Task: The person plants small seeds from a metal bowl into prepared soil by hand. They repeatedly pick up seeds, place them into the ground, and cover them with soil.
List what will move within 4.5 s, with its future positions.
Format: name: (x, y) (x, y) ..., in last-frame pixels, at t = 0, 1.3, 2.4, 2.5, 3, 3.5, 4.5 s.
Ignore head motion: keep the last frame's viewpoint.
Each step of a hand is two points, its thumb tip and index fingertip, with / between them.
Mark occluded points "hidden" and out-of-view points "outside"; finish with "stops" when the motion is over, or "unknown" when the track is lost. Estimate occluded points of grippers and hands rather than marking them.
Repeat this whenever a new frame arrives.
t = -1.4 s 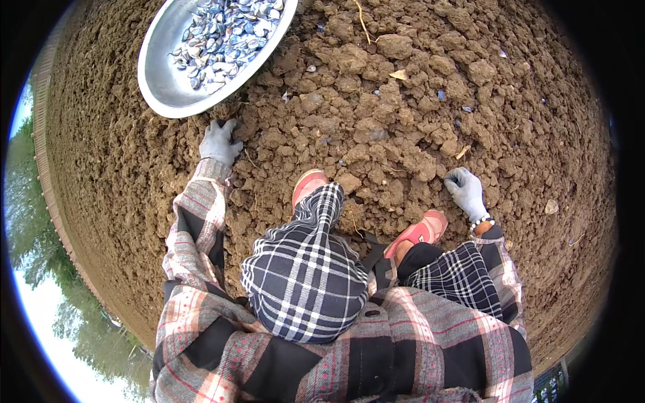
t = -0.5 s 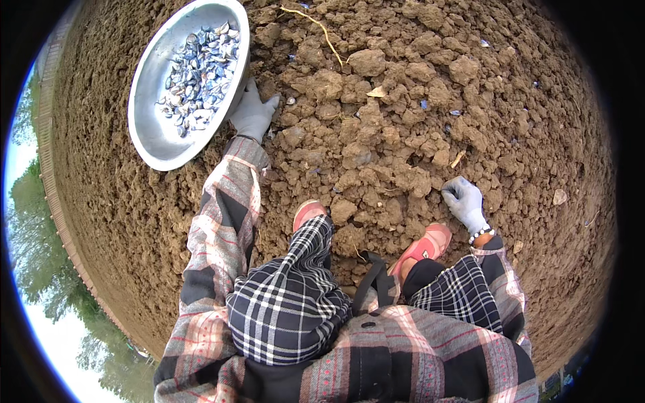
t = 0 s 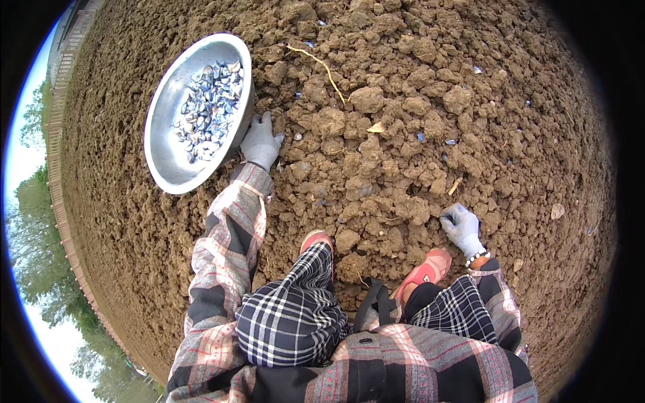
left hand: (281, 134)/(266, 112) (297, 92)/(294, 70) (298, 153)/(297, 132) (299, 151)/(298, 129) (234, 117)/(239, 88) (225, 112)/(222, 109) (254, 105)/(245, 88)

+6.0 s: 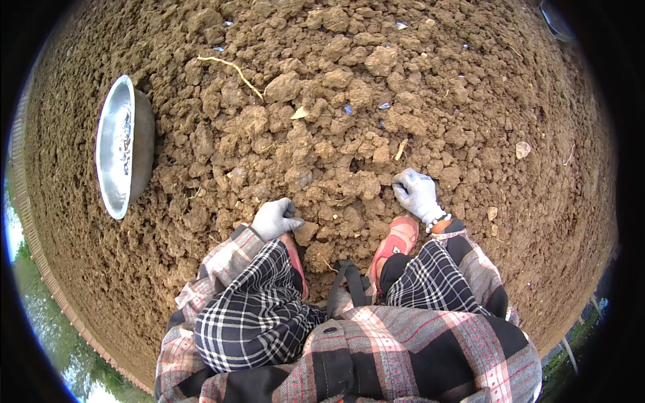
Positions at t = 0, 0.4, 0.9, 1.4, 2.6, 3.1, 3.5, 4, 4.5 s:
left hand: (298, 218)/(289, 208) (318, 128)/(317, 93) (325, 129)/(323, 97) (326, 139)/(316, 103) (388, 46)/(375, 40) outside unknown
right hand: (395, 186)/(395, 183) (393, 192)/(394, 185) (394, 203)/(392, 195) (404, 174)/(403, 159) (469, 293)/(465, 287) (412, 68)/(422, 71) (419, 106)/(423, 104) (493, 104)/(491, 100) (421, 55)/(406, 48)

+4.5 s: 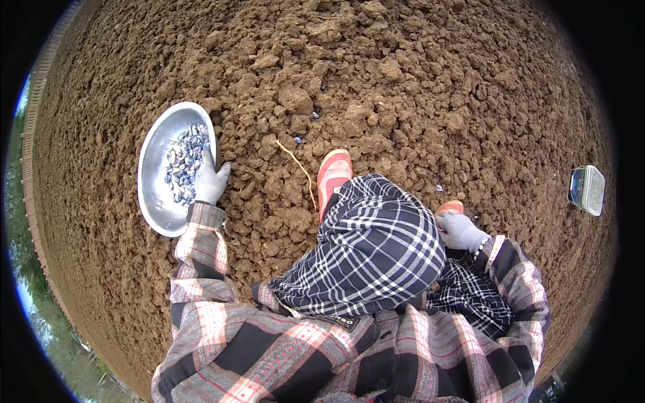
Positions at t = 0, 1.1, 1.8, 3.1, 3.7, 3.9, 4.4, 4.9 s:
metal bowl of garlic cloves: (178, 169) (209, 170) stops
handful of blue garlic cloves: hidden (237, 163) (292, 108) (296, 67) (333, 88) (337, 89) (350, 86) (344, 88)
blue-coated garlic clove: hidden hidden hidden (365, 75) (354, 82) (352, 75) stops
left hand: (226, 164)/(207, 146) (248, 181)/(244, 162) (285, 97)/(294, 80) (284, 56)/(297, 47) (320, 76)/(330, 68) (323, 79)/(333, 69) (340, 75)/(345, 66) (339, 76)/(345, 69)
right hand: (437, 232)/(433, 217) (454, 228)/(454, 216) (406, 121)/(402, 102) (366, 78)/(367, 76) (363, 83)/(355, 79) (364, 82)/(361, 76) (372, 72)/(369, 68) (371, 70)/(372, 70)

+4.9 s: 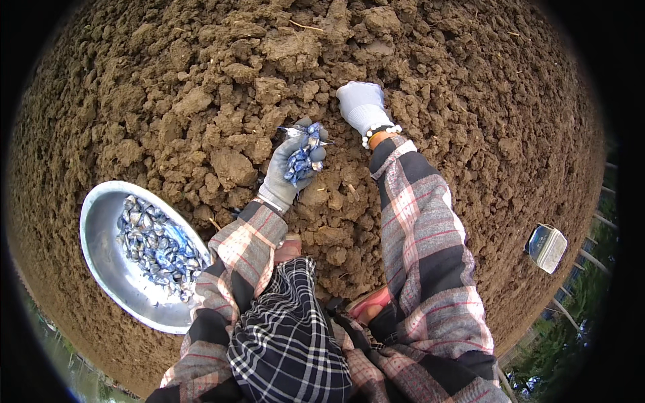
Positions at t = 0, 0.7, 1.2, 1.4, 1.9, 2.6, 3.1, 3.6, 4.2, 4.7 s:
handful of blue garlic cloves: (303, 154) (332, 167) (333, 143) (331, 142) (346, 156) (346, 143) (340, 143) (352, 146) (365, 127) (366, 142)
blue-coated garlic clove: (345, 124) (346, 103) stops
blue-coated garlic clove: hidden (348, 143) (374, 87) (365, 91) stops
blue-coated garlic clove: hidden hidden hidden hidden (352, 124) (391, 92) (394, 75) (397, 61) stops
blue-coated garlic clove: hidden hidden hidden hidden hidden hidden hidden (357, 116) (417, 46) (414, 44)
left hand: (298, 134)/(310, 119) (342, 148)/(351, 137) (338, 125)/(349, 114) (334, 123)/(345, 113) (358, 133)/(365, 128) (355, 122)/(366, 119) (345, 120)/(357, 116) (363, 123)/(371, 124) (373, 99)/(384, 104) (378, 118)/(385, 119)
right hand: (348, 104)/(349, 102) (353, 151)/(350, 139) (380, 93)/(376, 88) (373, 95)/(370, 90) (356, 128)/(352, 116) (393, 90)/(393, 86) (398, 58)/(403, 56) (374, 104)/(368, 89) (419, 44)/(424, 43) (413, 44)/(413, 41)

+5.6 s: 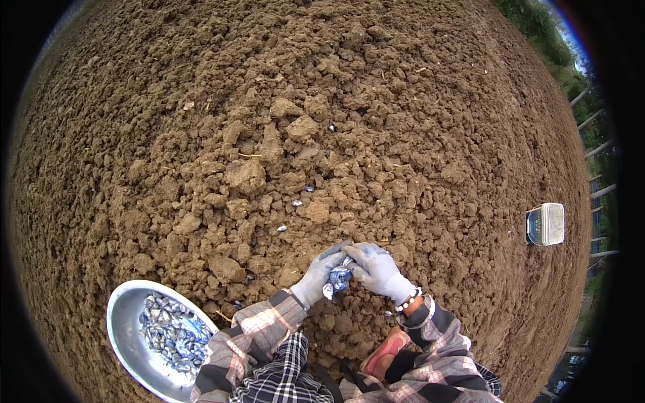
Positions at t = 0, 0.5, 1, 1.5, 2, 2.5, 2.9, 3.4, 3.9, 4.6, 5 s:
handful of blue garlic cloves: (338, 278) (339, 314) (321, 306) (289, 277) (303, 284) (305, 282) (305, 280) (299, 276) (300, 270) (304, 283) (299, 281)
blue-coated garlic clove: (348, 261) (398, 300) (423, 291) (366, 294) hidden hidden hidden hidden (354, 265) stops
blue-coated garlic clove: hidden hidden (318, 342) (318, 342) (318, 342) (318, 342) (318, 342) (318, 342) (318, 342) (357, 300) (381, 270)
left hand: (343, 252)/(351, 243) (346, 294)/(359, 291) (329, 286)/(343, 290) (285, 259)/(302, 257) (299, 266)/(313, 260) (301, 264)/(317, 255) (301, 264)/(315, 254) (297, 262)/(311, 253) (291, 254)/(305, 248) (303, 265)/(316, 259) (296, 262)/(310, 255)
right hand: (352, 266)/(348, 248) (403, 297)/(396, 289) (422, 290)/(420, 280) (360, 295)/(362, 290) (367, 279)/(366, 276) (355, 262)/(355, 257) (353, 264)/(351, 258) (351, 259)/(348, 251) (351, 275)/(352, 268) (319, 337)/(317, 332) (381, 273)/(382, 265)

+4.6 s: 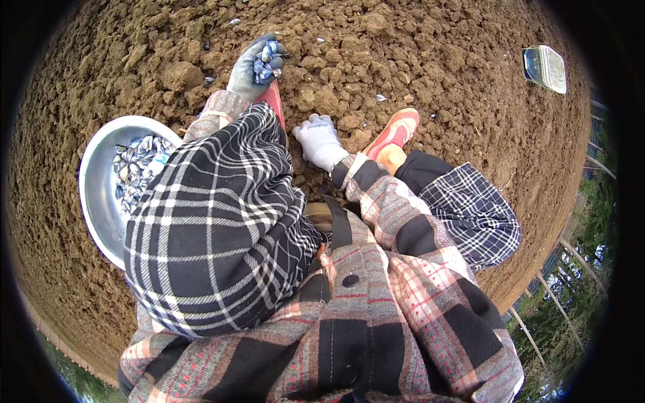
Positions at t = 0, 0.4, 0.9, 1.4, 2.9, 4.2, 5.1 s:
handful of blue garlic cloves: (267, 62) (261, 61) (255, 65) (258, 61) (264, 43) (272, 20) (264, 20)
blue-coated garlic clove: (335, 71) (355, 34) (321, 16) hidden (324, 10) stops
blue-coated garlic clove: (304, 156) (304, 156) (304, 156) (304, 156) outside stops
left hand: (261, 41)/(275, 33) (252, 41)/(268, 32) (248, 48)/(260, 36) (250, 44)/(262, 33) (250, 27)/(269, 16) (261, 6)/outside (248, 7)/outside
right hand: (304, 139)/(302, 135) (357, 43)/(357, 36) (325, 18)/(323, 17) (331, 21)/(327, 21) outside outside outside

